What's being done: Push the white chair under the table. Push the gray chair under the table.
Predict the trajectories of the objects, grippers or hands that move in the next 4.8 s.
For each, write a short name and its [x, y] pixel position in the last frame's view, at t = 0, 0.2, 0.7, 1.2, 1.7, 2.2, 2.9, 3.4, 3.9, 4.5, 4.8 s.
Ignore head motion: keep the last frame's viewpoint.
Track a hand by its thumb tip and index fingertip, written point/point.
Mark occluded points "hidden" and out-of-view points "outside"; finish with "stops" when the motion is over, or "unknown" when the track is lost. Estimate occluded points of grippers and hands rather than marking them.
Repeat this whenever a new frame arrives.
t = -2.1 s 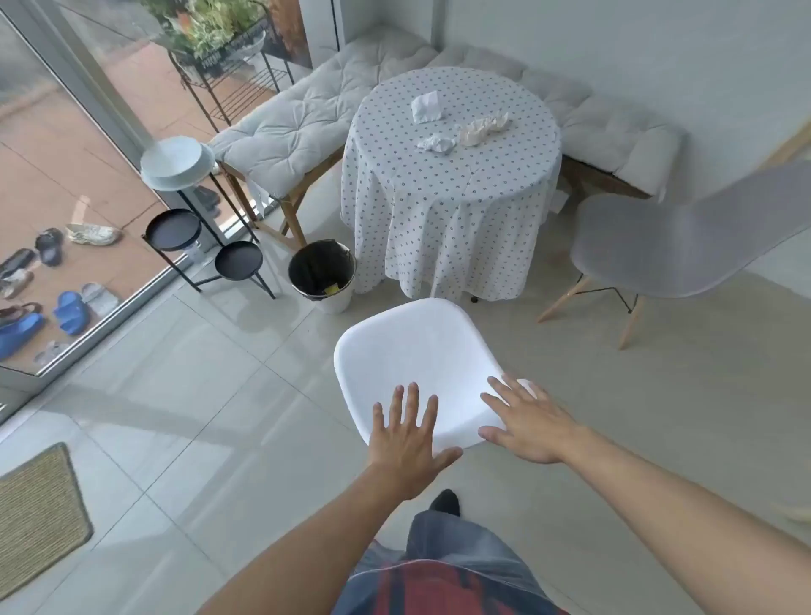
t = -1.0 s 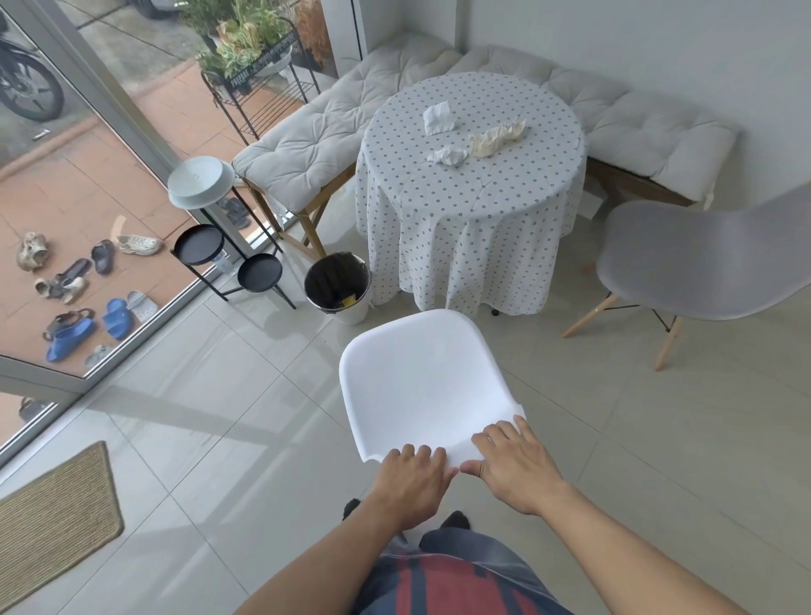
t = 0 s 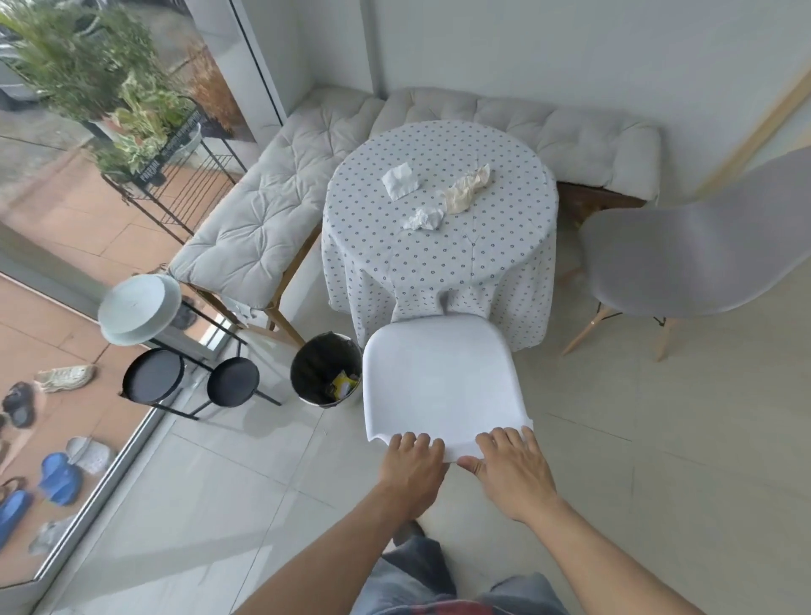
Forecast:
white chair: [442, 383] [433, 362] [423, 328] [423, 322] [425, 358] stops
left hand: [442, 462]/[430, 450] [420, 433]/[409, 417] [385, 381]/[392, 346] [377, 347]/[386, 336] [407, 327]/[410, 306] [565, 301]/[548, 277] outside/[794, 235] outside/[797, 179] [792, 186]/[753, 180] outside/[797, 196] outside
right hand: [463, 453]/[487, 449] [437, 423]/[461, 419] [408, 362]/[434, 368] [406, 348]/[430, 350] [467, 330]/[488, 318] [640, 303]/[651, 291] outside outside outside/[808, 153] outside/[806, 165] outside/[810, 183]

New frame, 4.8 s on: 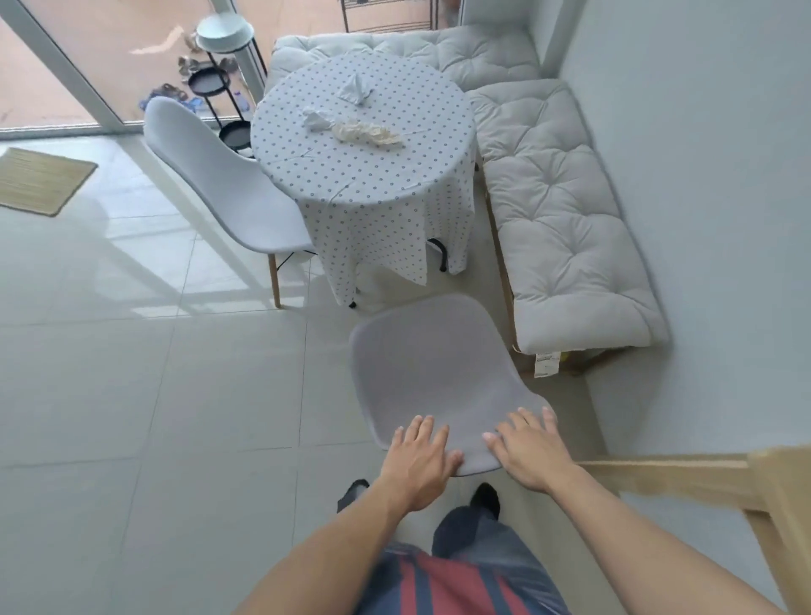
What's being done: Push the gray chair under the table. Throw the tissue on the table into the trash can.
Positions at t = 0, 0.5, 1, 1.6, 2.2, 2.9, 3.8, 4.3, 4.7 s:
gray chair: [441, 380] [443, 376] [434, 353] [418, 297] [417, 263] [405, 283] stops
crumpled beige tissue: [367, 134] [367, 134] [367, 134] [367, 134] [367, 134] [367, 134] [367, 134] [359, 135] [348, 131]
left hand: [457, 448]/[442, 426] [477, 441]/[472, 465] [461, 400]/[454, 424] [429, 318]/[424, 340] [434, 255]/[419, 274] [341, 207]/[333, 210] [254, 123]/[251, 125] [300, 115]/[304, 108] [312, 110]/[319, 112]
right hand: [490, 430]/[499, 430] [500, 428]/[513, 444] [484, 395]/[502, 413] [452, 315]/[468, 332] [451, 252]/[464, 264] [383, 201]/[397, 196] [338, 130]/[351, 123] [355, 132]/[358, 130] [347, 123]/[346, 125]

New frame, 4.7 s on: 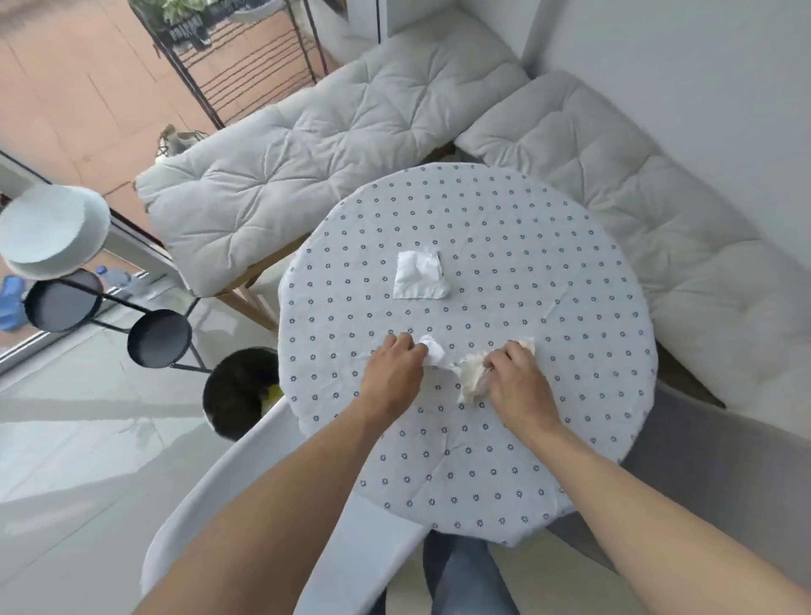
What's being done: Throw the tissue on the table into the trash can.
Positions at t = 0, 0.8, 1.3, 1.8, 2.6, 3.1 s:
crumpled beige tissue: [488, 368] [475, 366] [438, 376] [298, 370] [249, 404] [245, 398]
crumpled white tissue: [433, 353] [417, 300] [277, 300] [147, 354] [225, 399] [237, 392]
square white tissue: [419, 274] [426, 294] [286, 296] [157, 346] [226, 394] [238, 385]
left hand: [408, 365]/[414, 355] [404, 303]/[411, 298] [266, 317]/[279, 311] [135, 371]/[149, 359] [215, 406]/[222, 399] [216, 398]/[216, 381]
right hand: [503, 372]/[493, 368] [493, 390]/[494, 366] [459, 377]/[448, 370] [314, 363]/[301, 356] [254, 390]/[247, 389] [248, 394]/[251, 378]

